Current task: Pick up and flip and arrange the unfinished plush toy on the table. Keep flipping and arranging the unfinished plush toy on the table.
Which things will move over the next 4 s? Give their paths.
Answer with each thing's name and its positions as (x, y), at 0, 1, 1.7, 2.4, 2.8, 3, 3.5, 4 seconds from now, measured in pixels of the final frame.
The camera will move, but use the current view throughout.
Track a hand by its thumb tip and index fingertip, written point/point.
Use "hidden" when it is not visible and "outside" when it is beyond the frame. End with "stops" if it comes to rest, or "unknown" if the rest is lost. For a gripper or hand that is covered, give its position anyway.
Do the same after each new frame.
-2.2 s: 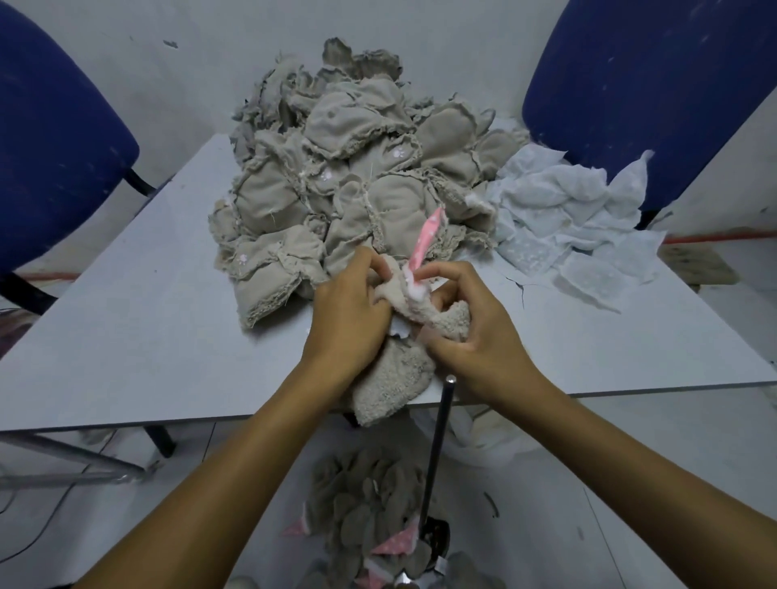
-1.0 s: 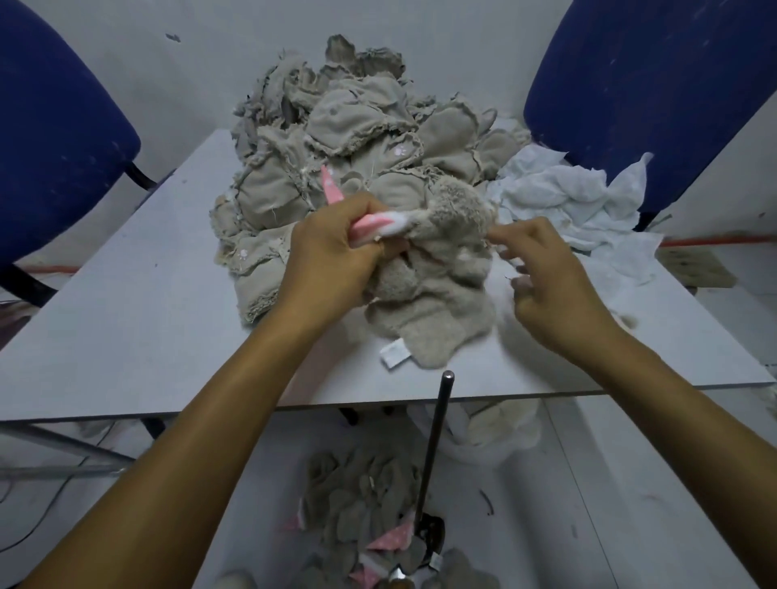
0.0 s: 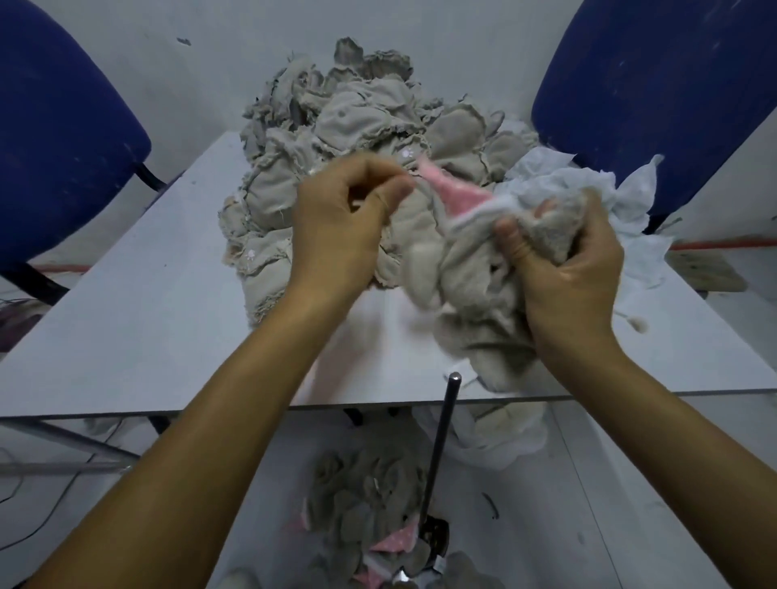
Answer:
grey plush elephant skin with pink hat: (486, 277) (465, 224) (470, 537) stops
grey plush elephant skin with pink hat: (403, 228) (403, 228) (403, 228) (419, 255) (422, 297) (412, 291) (410, 306) (420, 337)
left hand: (409, 186)/(413, 180) (418, 193)/(415, 188) (386, 258)/(405, 244) (425, 291)/(446, 240) (436, 267)/(431, 230) (404, 263)/(390, 270) (412, 258)/(413, 231) (436, 302)/(425, 302)
right hand: (498, 215)/(538, 222) (537, 186)/(537, 163) (467, 245)/(457, 252) (433, 269)/(461, 221) (450, 291)/(455, 225) (456, 283)/(440, 241) (441, 300)/(438, 285) (427, 319)/(431, 318)

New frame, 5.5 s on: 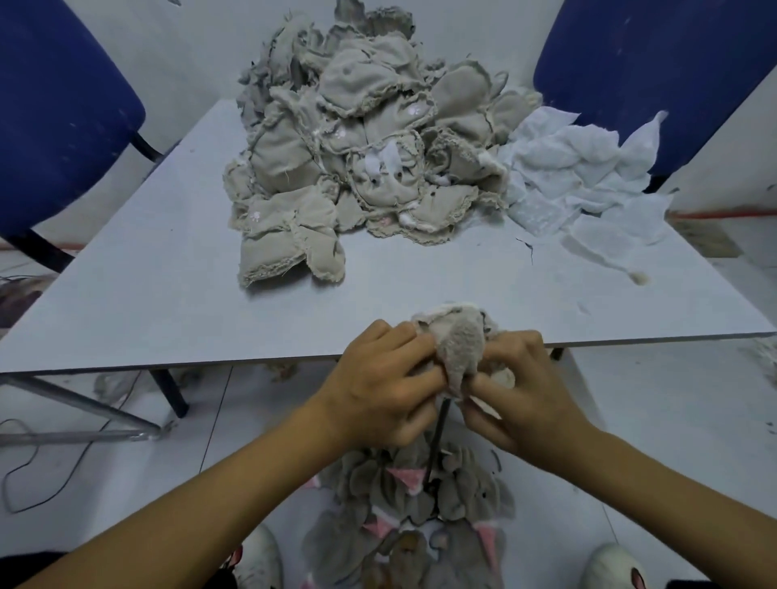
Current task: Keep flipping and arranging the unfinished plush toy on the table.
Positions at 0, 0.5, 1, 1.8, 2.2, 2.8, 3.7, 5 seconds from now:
grey plush elephant skin with pink hat: (456, 342) (460, 241) (466, 272) (473, 238) (481, 281) (476, 263) (444, 277) (439, 275)
left hand: (427, 383)/(421, 377) (454, 256)/(431, 250) (468, 266)/(456, 280) (448, 270)/(435, 268) (456, 316)/(442, 328) (450, 317)/(449, 310) (445, 256)/(444, 255) (440, 278)/(429, 278)
right hand: (464, 380)/(469, 375) (459, 231)/(474, 237) (473, 255)/(480, 263) (460, 275)/(498, 285) (489, 310)/(514, 328) (488, 312)/(503, 307) (451, 268)/(466, 275) (443, 260)/(453, 278)

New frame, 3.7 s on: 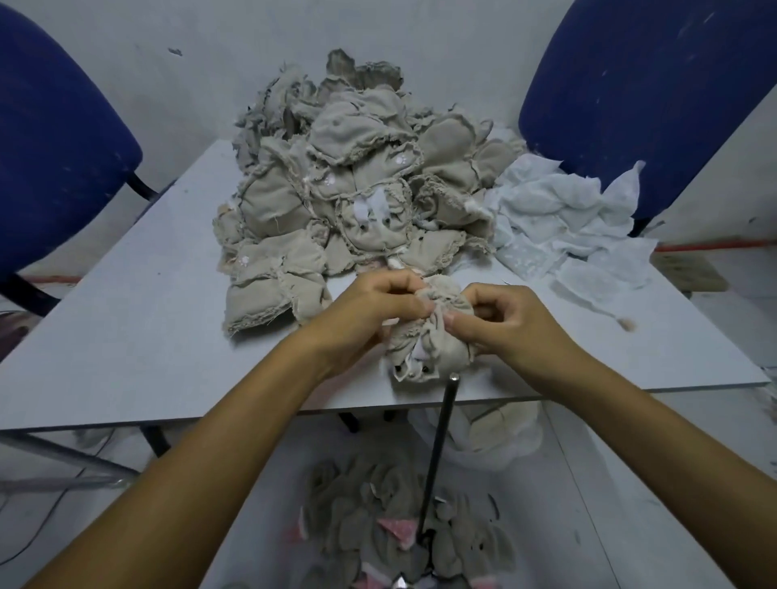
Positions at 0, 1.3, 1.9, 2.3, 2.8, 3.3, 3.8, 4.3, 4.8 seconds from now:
grey plush elephant skin with pink hat: (430, 330) (426, 326) (421, 316) (421, 316) (428, 298) (429, 288) (424, 288) (413, 302) (428, 320)
left hand: (430, 310)/(430, 308) (427, 330)/(416, 330) (415, 314)/(407, 317) (418, 320)/(414, 314) (410, 307)/(412, 313) (431, 306)/(413, 323) (424, 338)/(402, 332) (401, 310)/(395, 330) (431, 351)/(434, 286)
right hand: (437, 321)/(453, 328) (431, 310)/(440, 328) (413, 313)/(431, 327) (421, 311)/(431, 329) (428, 321)/(450, 336) (432, 309)/(456, 335) (431, 320)/(448, 330) (411, 329)/(425, 335) (452, 307)/(476, 312)

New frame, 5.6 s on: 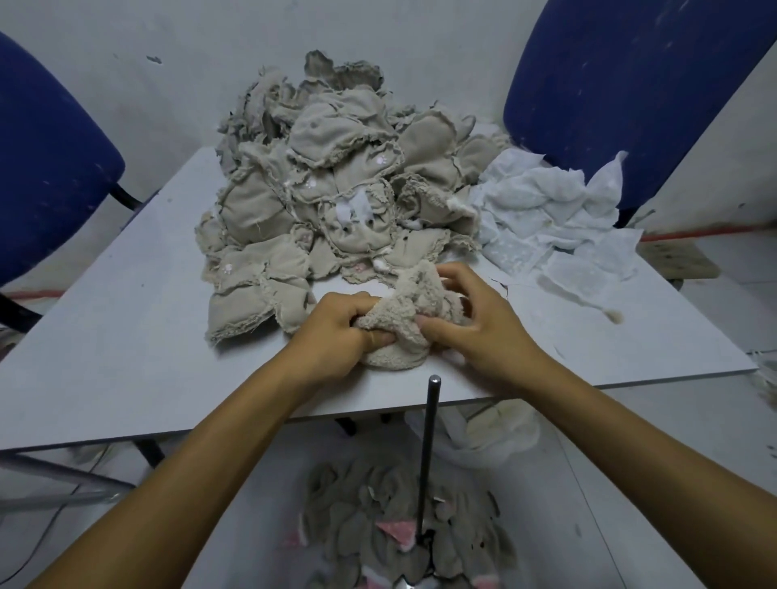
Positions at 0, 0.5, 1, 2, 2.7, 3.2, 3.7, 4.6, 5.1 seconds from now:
grey plush elephant skin with pink hat: (407, 316) (401, 308) (409, 306) (407, 322) (428, 332) (450, 379) (445, 389) (442, 399) (444, 415)
left hand: (386, 339)/(407, 322) (357, 308)/(372, 310) (340, 307)/(364, 308) (382, 281)/(383, 292) (417, 318)/(401, 309) (414, 393)/(398, 405) (440, 384)/(408, 389) (423, 401)/(416, 379) (436, 408)/(423, 406)
right hand: (411, 320)/(418, 279) (452, 269)/(444, 272) (474, 277)/(487, 253) (421, 288)/(448, 312) (442, 309)/(455, 316) (453, 388)/(476, 406) (437, 414)/(448, 332) (444, 386)/(442, 344) (436, 408)/(441, 367)

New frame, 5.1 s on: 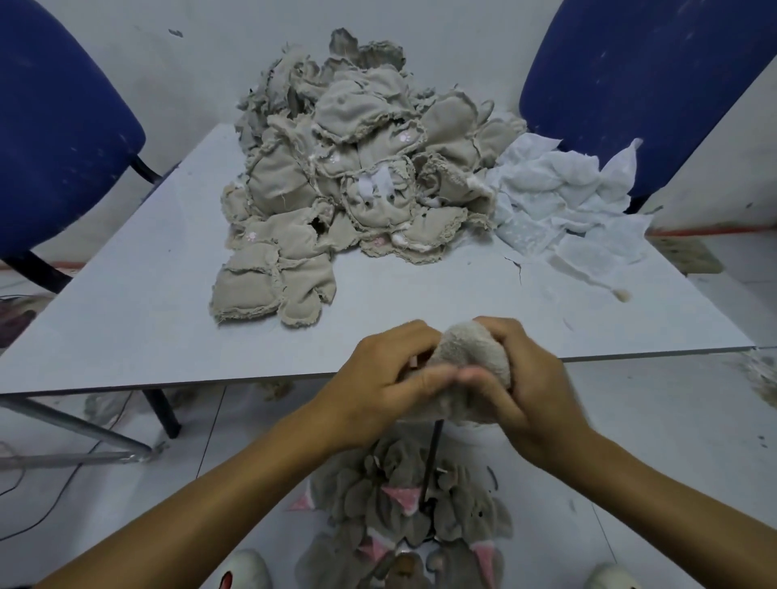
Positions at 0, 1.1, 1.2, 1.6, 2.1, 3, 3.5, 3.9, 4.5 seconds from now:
grey plush elephant skin with pink hat: (464, 369) (459, 350) (464, 351) (449, 364) (446, 374) (446, 377) (442, 380) (447, 375) (451, 371)
left hand: (457, 362)/(443, 363) (465, 357)/(465, 331) (472, 348)/(480, 305) (456, 381)/(451, 377) (456, 371)/(454, 358) (464, 367)/(461, 332) (453, 382)/(448, 356) (454, 390)/(437, 363) (459, 389)/(453, 342)
right hand: (458, 360)/(462, 326) (486, 330)/(474, 324) (485, 335)/(467, 320) (462, 361)/(455, 351) (459, 357)/(449, 344) (496, 354)/(484, 351) (477, 367)/(481, 372) (464, 368)/(469, 359) (433, 373)/(447, 362)

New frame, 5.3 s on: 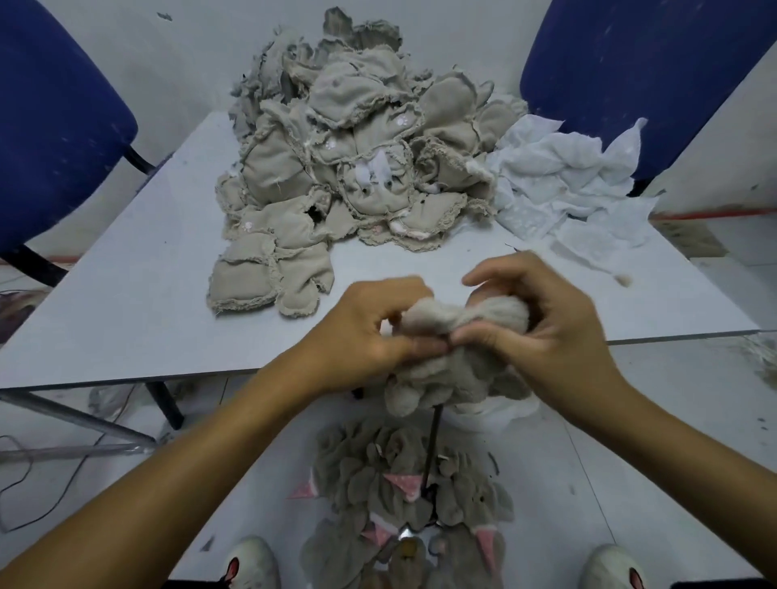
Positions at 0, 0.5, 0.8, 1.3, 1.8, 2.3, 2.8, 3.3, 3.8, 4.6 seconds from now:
grey plush elephant skin with pink hat: (456, 352) (458, 349) (448, 364) (441, 355) (446, 360) (450, 351) (445, 367) (435, 249) (445, 295) (455, 292)
left hand: (448, 343)/(427, 337) (444, 345)/(422, 343) (456, 370)/(450, 341) (405, 364)/(389, 334) (403, 368)/(414, 358) (441, 354)/(428, 328) (436, 381)/(421, 348) (409, 212)/(407, 197) (437, 276)/(441, 272) (441, 271)/(437, 270)
right hand: (446, 331)/(464, 286) (461, 347)/(469, 335) (442, 386)/(457, 362) (457, 354)/(464, 307) (443, 363)/(446, 332) (460, 339)/(467, 304) (443, 384)/(459, 366) (454, 268)/(475, 199) (472, 255)/(465, 249) (537, 258)/(521, 235)

